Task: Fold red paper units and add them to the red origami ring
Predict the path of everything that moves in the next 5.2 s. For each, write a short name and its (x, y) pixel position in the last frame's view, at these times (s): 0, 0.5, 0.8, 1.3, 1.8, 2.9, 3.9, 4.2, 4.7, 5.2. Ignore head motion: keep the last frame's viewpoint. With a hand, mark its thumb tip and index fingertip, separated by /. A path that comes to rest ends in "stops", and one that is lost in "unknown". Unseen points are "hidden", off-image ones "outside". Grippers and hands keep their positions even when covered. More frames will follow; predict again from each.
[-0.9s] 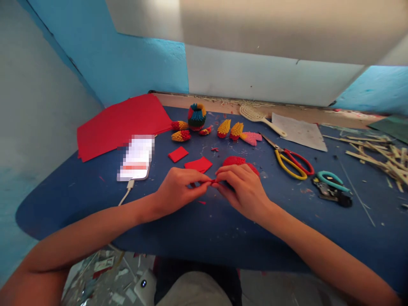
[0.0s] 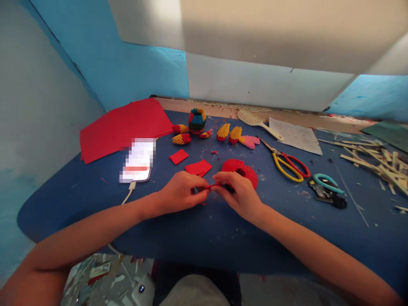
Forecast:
small red paper piece: (211, 188) (208, 191) (208, 190) (211, 185) (207, 188) (211, 184) (213, 178) stops
left hand: (208, 190)/(209, 194) (209, 197)/(209, 198) (209, 199)/(208, 199) (208, 188)/(210, 193) (203, 187)/(209, 194) (208, 186)/(208, 195) (212, 181)/(212, 190) (212, 185)/(211, 193) (210, 182)/(209, 190) (212, 186)/(209, 194)
right hand: (214, 188)/(214, 182) (209, 203)/(207, 187) (209, 208)/(206, 188) (216, 186)/(211, 186) (216, 190)/(208, 187) (214, 183)/(219, 175) (219, 179)/(217, 180) (216, 180)/(217, 183) (217, 180)/(225, 176) (217, 185)/(213, 183)

